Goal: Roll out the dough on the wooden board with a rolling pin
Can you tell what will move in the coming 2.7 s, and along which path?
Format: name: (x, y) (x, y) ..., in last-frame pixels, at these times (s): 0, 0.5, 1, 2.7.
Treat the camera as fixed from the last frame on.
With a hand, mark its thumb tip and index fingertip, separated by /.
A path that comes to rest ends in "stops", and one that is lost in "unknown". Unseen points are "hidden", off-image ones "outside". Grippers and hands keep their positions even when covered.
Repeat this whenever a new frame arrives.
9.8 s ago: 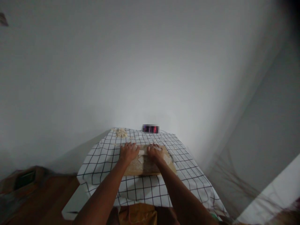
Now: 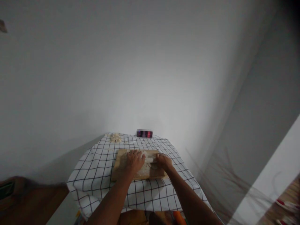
left hand: (143, 155)/(142, 154) (143, 146)/(140, 148) (143, 145)/(139, 147) (143, 160)/(140, 156)

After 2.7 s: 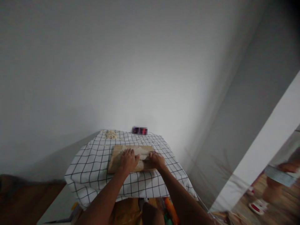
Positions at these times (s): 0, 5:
wooden rolling pin: (142, 157) (142, 151)
left hand: (138, 155)/(135, 152) (136, 146)/(135, 146)

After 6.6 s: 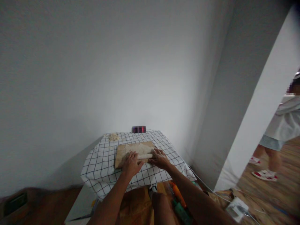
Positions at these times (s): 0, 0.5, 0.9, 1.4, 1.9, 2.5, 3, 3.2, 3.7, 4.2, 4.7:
wooden rolling pin: (145, 156) (158, 142) stops
left hand: (142, 161)/(139, 155) (131, 156)/(131, 149) (154, 153)/(153, 148) (151, 156)/(152, 152) (136, 154)/(131, 150) (135, 156)/(134, 150) (135, 155)/(134, 150) (133, 155)/(133, 150) (136, 156)/(135, 151) (140, 158)/(141, 153) (143, 161)/(143, 154)
right hand: (151, 160)/(150, 153) (161, 149)/(161, 153) stops

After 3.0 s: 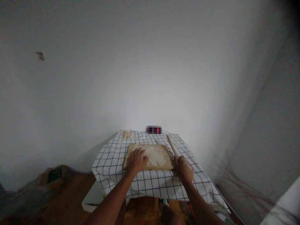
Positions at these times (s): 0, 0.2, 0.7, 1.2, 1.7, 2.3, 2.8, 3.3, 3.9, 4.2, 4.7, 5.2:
left hand: (146, 157)/(145, 151) (144, 156)/(145, 150) (147, 157)/(147, 152) (151, 161)/(153, 155) (154, 165)/(155, 156) (140, 155)/(140, 152) (141, 155)/(139, 152) (137, 152)/(140, 150) (139, 153)/(141, 150) (137, 151)/(138, 147) (137, 151)/(139, 147) (137, 154)/(142, 155)

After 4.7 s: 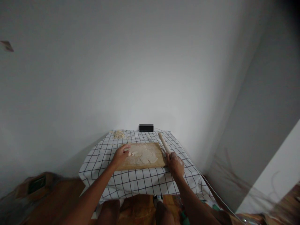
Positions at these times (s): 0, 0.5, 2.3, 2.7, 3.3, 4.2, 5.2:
wooden rolling pin: (165, 145) (165, 145) (162, 146) (141, 156) (144, 149) (143, 148) (145, 151)
left hand: (129, 151)/(131, 147) (129, 154)/(134, 155) (125, 153)/(131, 147) (130, 148)/(134, 144) (137, 145)/(137, 141) (135, 145)/(135, 143) (136, 148)/(138, 143)
right hand: (167, 154)/(170, 158) (167, 154)/(170, 158) (166, 154)/(168, 158) (150, 156)/(149, 154) (149, 142)/(150, 144) unknown

